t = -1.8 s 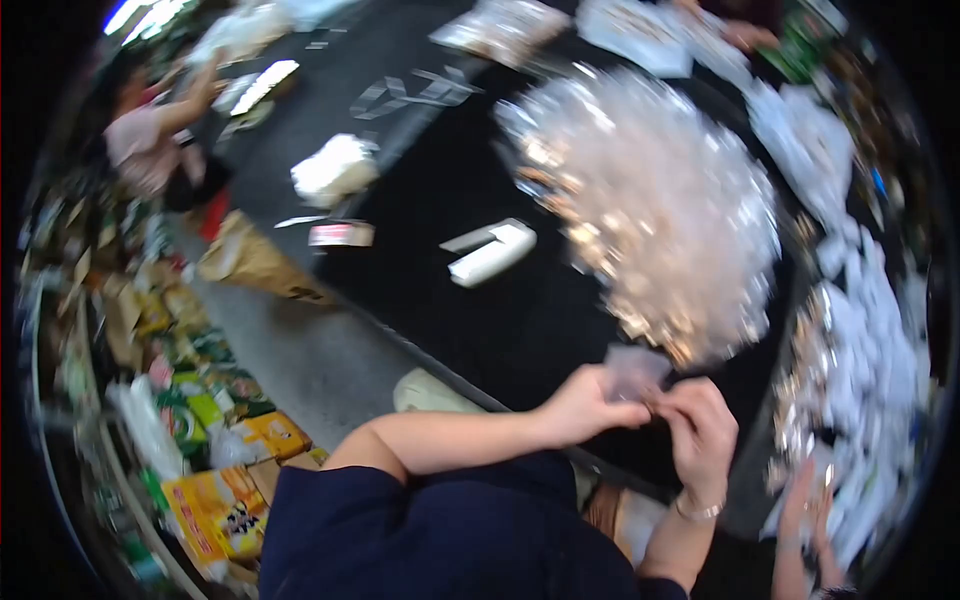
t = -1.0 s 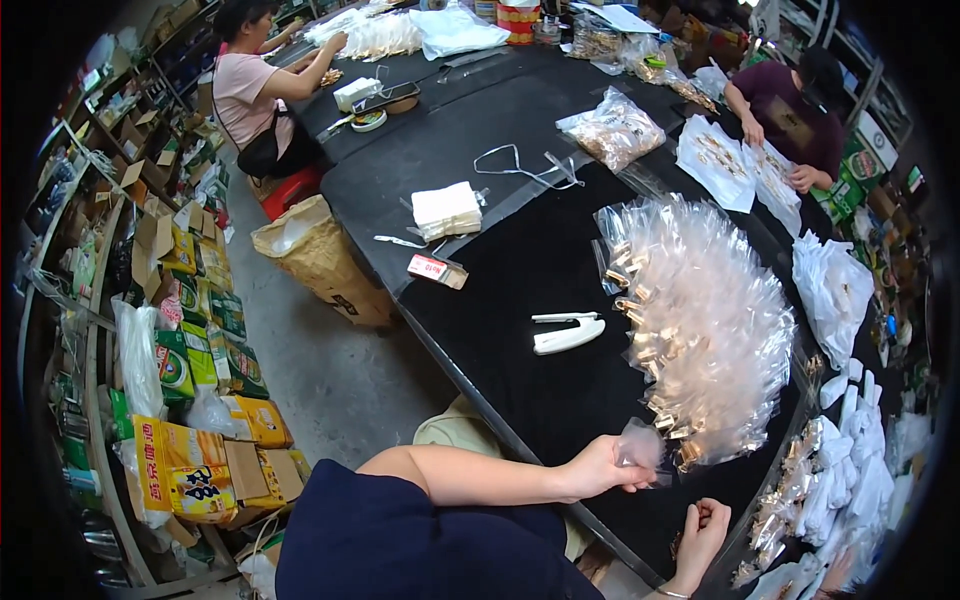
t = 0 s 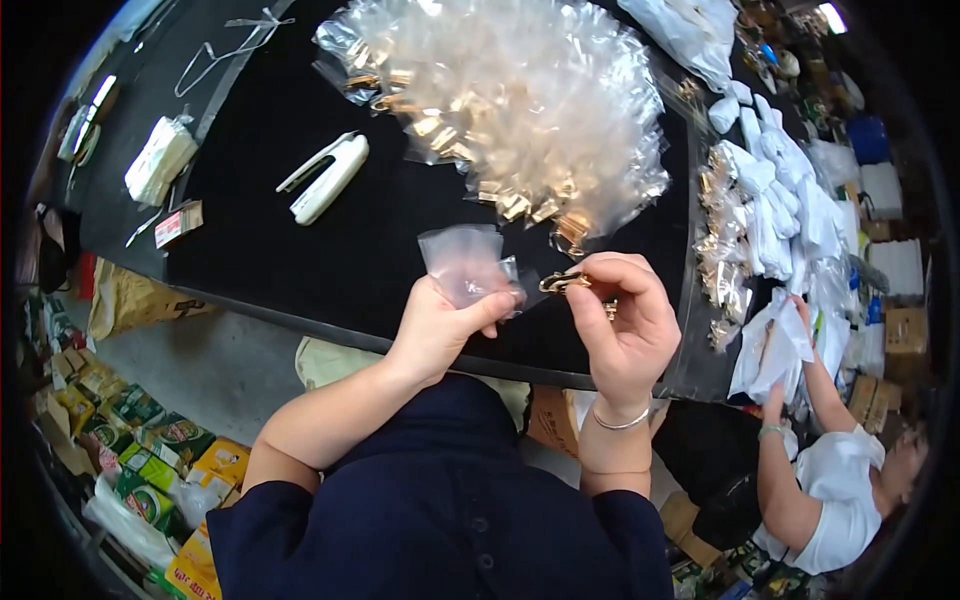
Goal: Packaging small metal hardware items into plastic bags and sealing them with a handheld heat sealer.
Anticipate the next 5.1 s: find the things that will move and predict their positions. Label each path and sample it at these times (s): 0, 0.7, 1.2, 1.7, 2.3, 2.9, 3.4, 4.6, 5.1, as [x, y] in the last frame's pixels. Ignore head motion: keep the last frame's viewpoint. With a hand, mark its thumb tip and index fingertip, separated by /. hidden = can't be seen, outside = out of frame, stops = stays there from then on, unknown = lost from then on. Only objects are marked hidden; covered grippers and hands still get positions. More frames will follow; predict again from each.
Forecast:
stack of small clear plastic bags: [462, 259] [451, 257] [600, 281] [571, 219] [415, 248] [455, 255] [454, 250] [456, 244] [466, 264]
small clear plastic bag: [507, 288] [567, 263] hidden hidden hidden hidden hidden hidden hidden
gold metal clasp: hidden hidden hidden hidden [531, 273] [521, 299] [576, 229] hidden hidden
small clear plastic bag: hidden hidden hidden hidden [487, 273] [504, 285] [592, 214] hidden hidden
gold metal clasp: hidden hidden hidden hidden hidden hidden hidden [544, 289] [586, 244]
small clear plastic bag: hidden hidden hidden hidden hidden hidden [497, 279] [563, 268] [601, 234]
left hand: [512, 295]/[507, 285] [480, 281]/[493, 268] [588, 283]/[593, 291] [574, 230]/[581, 258] [475, 264]/[469, 264] [502, 288]/[505, 270] [484, 277]/[492, 272] [507, 270]/[510, 254] [517, 287]/[510, 280]
right hand: [575, 284]/[593, 262] [590, 261]/[587, 242] [600, 329]/[631, 305] [534, 295]/[545, 271] [529, 286]/[529, 265] [511, 293]/[518, 280] [590, 231]/[598, 220] [591, 269]/[597, 253] [577, 288]/[589, 278]

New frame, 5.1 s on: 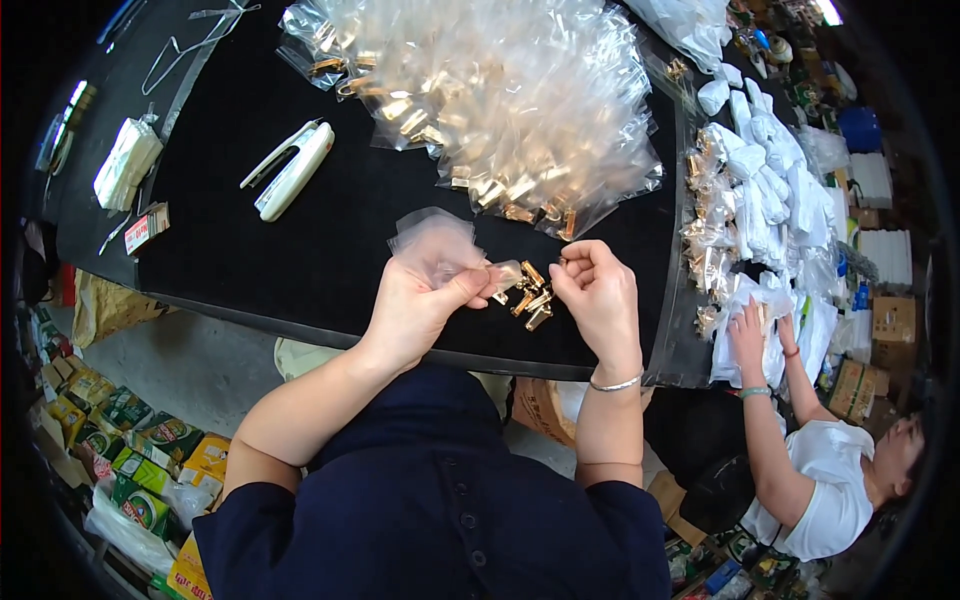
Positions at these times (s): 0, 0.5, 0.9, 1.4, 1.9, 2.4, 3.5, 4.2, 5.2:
stack of small clear plastic bags: [437, 246] [437, 243] [425, 223] [451, 238] [434, 237] [430, 243] [425, 269] [375, 241] [344, 223]
gold metal clasp: hidden hidden hidden hidden hidden [549, 279] [494, 277] hidden hidden
gold metal clasp: hidden hidden hidden hidden hidden hidden hidden [482, 227] [461, 209]
small clear plastic bag: hidden hidden hidden hidden hidden hidden hidden [443, 268] [475, 195]
left hand: [491, 270]/[484, 262] [487, 278]/[487, 263] [451, 240]/[463, 225] [485, 265]/[489, 262] [478, 270]/[473, 257] [475, 279]/[469, 271] [476, 292]/[478, 272] [437, 269]/[430, 268] [394, 235]/[407, 225]
right hand: [557, 269]/[570, 258] [512, 266]/[521, 252] [546, 232]/[549, 224] [539, 269]/[550, 261] [548, 272]/[552, 252] [557, 287]/[561, 271] [508, 285]/[506, 248] [499, 241]/[495, 231] [490, 212]/[488, 197]

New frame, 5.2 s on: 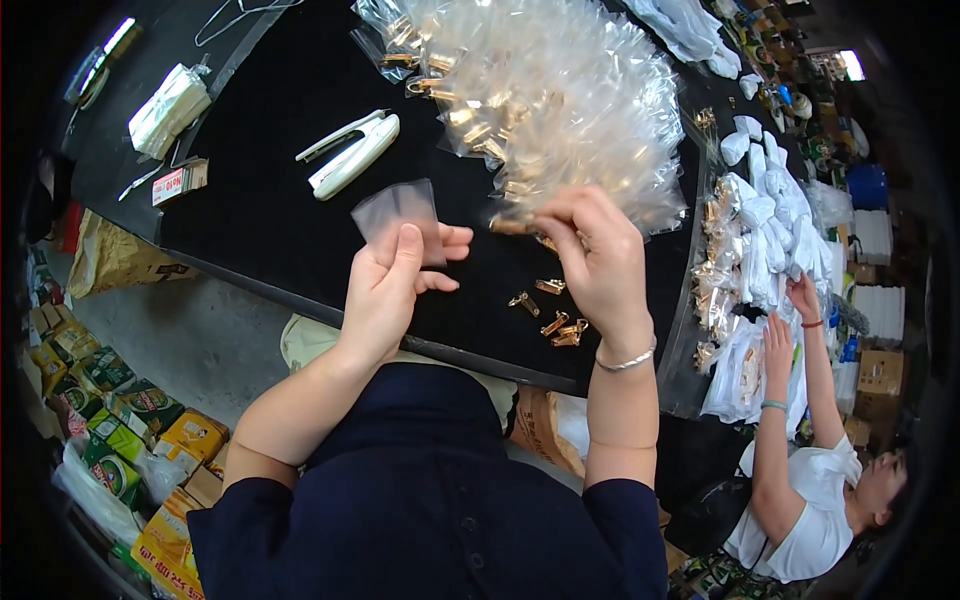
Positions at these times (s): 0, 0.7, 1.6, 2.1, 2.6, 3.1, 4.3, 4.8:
stack of small clear plastic bags: [398, 220] [462, 243] [442, 243] [464, 254] [449, 243] [461, 262] [505, 275] [479, 259]
gold metal clasp: hidden [548, 278] [536, 246] [536, 246] [536, 246] [536, 246] hidden hidden
small clear plastic bag: hidden [513, 279] [549, 237] hidden hidden hidden hidden hidden
gold metal clasp: hidden hidden [521, 300] [533, 281] [559, 284] [569, 262] stops
small clear plastic bag: hidden hidden [510, 277] [509, 291] [571, 271] [580, 252] hidden hidden
small clear plastic bag: hidden hidden hidden hidden hidden [525, 303] [536, 327] [519, 319]
left hand: [448, 240]/[457, 233] [508, 290]/[505, 269] [495, 269]/[491, 266] [508, 299]/[509, 276] [488, 266]/[495, 257] [513, 299]/[512, 279] [525, 309]/[532, 285] [514, 273]/[520, 264]
right hand: [539, 234]/[541, 220] [553, 293]/[569, 269] [539, 308]/[539, 296] [539, 295]/[555, 283] [597, 282]/[605, 271] [555, 320]/[553, 310] [573, 330]/[584, 312] [537, 333]/[551, 316]

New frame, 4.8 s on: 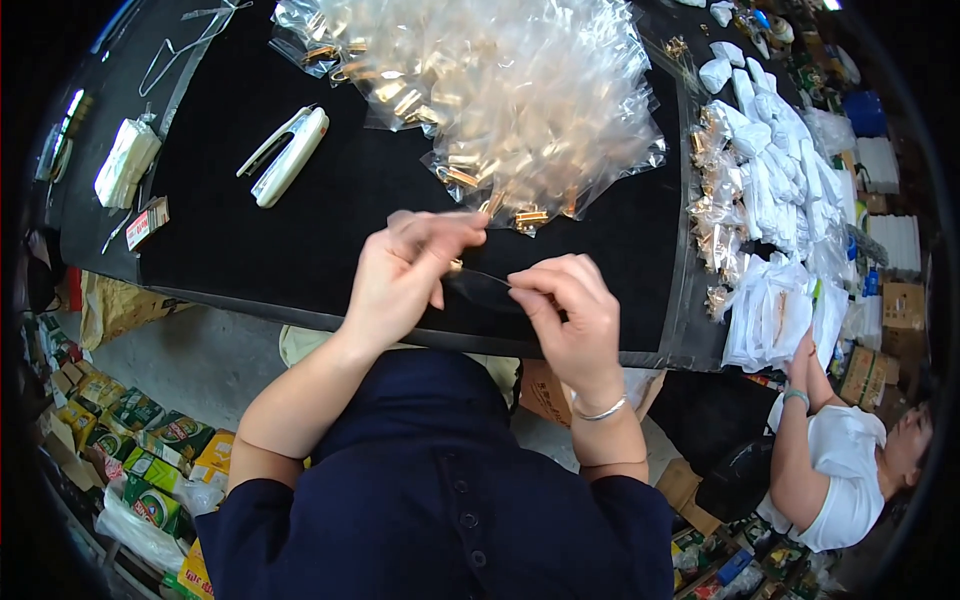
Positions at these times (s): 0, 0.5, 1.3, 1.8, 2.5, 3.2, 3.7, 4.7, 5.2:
stack of small clear plastic bags: [427, 232] [457, 258] [441, 255] [397, 243] [402, 249] [416, 277] [386, 247] [384, 250] [386, 270]
gold metal clasp: hidden hidden [528, 275] [540, 242] hidden hidden hidden hidden hidden
small clear plastic bag: [485, 288] [505, 300] [504, 278] [559, 222] hidden hidden hidden hidden hidden
gold metal clasp: hidden hidden hidden [553, 305] [498, 272] [454, 266] [460, 281] [437, 281] [420, 248]
small clear plastic bag: hidden hidden hidden hidden [475, 275] [453, 271] [434, 277] [450, 269] [410, 166]
left hand: [467, 239]/[475, 229] [496, 293]/[505, 288] [492, 291]/[492, 267] [434, 259]/[447, 248] [463, 285]/[462, 251] [441, 289]/[440, 245] [434, 293]/[436, 262] [436, 289]/[445, 258] [377, 274]/[388, 280]
right hand: [507, 300]/[517, 279] [519, 298]/[534, 280] [524, 295]/[536, 271] [579, 236]/[592, 212] [505, 277]/[522, 262] [453, 288]/[461, 262] [471, 291]/[481, 265] [454, 293]/[455, 270] [464, 235]/[473, 212]

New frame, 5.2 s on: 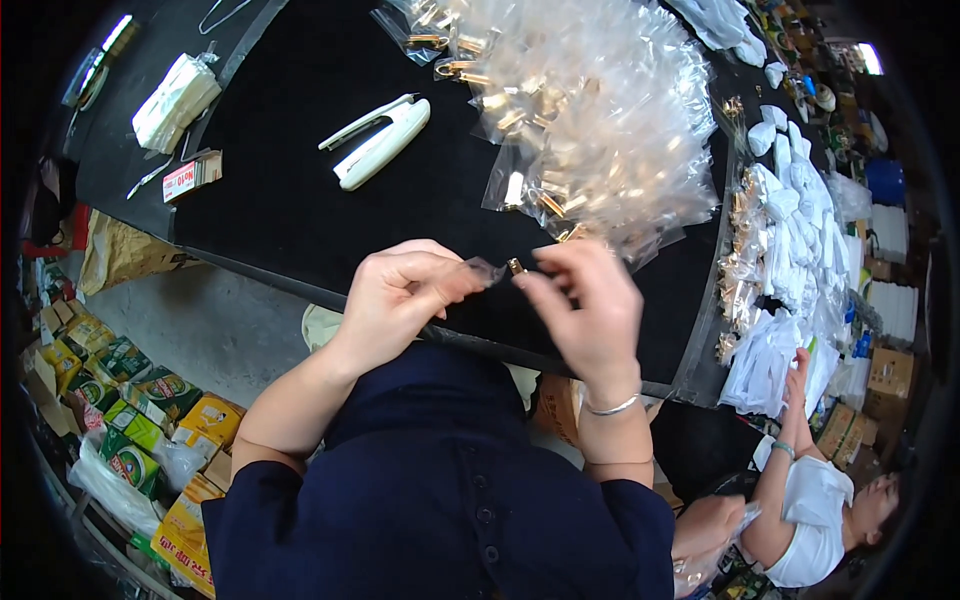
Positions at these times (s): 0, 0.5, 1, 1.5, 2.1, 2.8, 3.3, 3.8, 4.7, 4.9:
left hand: [459, 280]/[468, 288] [475, 310]/[478, 292] [469, 317]/[482, 272] [429, 287]/[434, 225] [499, 280]/[545, 203] [424, 220]/[405, 157] [340, 183]/[325, 154] [306, 153]/[303, 138] [174, 124]/[154, 109] [180, 126]/[162, 105]
right hand: [552, 261]/[567, 243] [541, 275]/[564, 253] [455, 307]/[458, 279] [506, 232]/[514, 211] [669, 290]/[732, 320] [681, 274]/[680, 268] [693, 238]/[704, 228] outside outside outside

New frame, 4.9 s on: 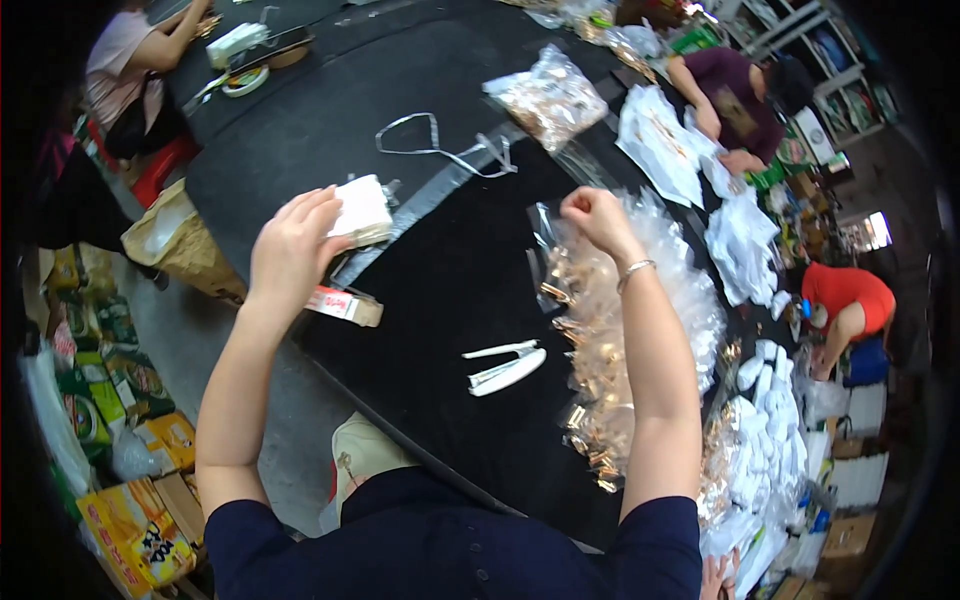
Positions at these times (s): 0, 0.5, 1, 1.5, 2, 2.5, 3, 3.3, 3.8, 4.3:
gold metal clasp: hidden hidden hidden hidden hidden hidden hidden [595, 202] [576, 213] [561, 221]
left hand: [345, 237]/[338, 203] [422, 256]/[417, 225] [559, 207]/[552, 201] [553, 249]/[538, 241] [565, 285]/[574, 244] [558, 307]/[571, 282] [540, 293]/[556, 255] [353, 212]/[349, 186] [353, 232]/[345, 213] [373, 225]/[372, 218]
right hand: [567, 223]/[571, 218] [572, 246]/[572, 240] [580, 277]/[579, 272] [593, 225]/[599, 215] [592, 275]/[594, 269] [582, 221]/[589, 203] [594, 230]/[599, 214] [577, 206]/[580, 198] [572, 219]/[579, 219] [568, 224]/[573, 222]

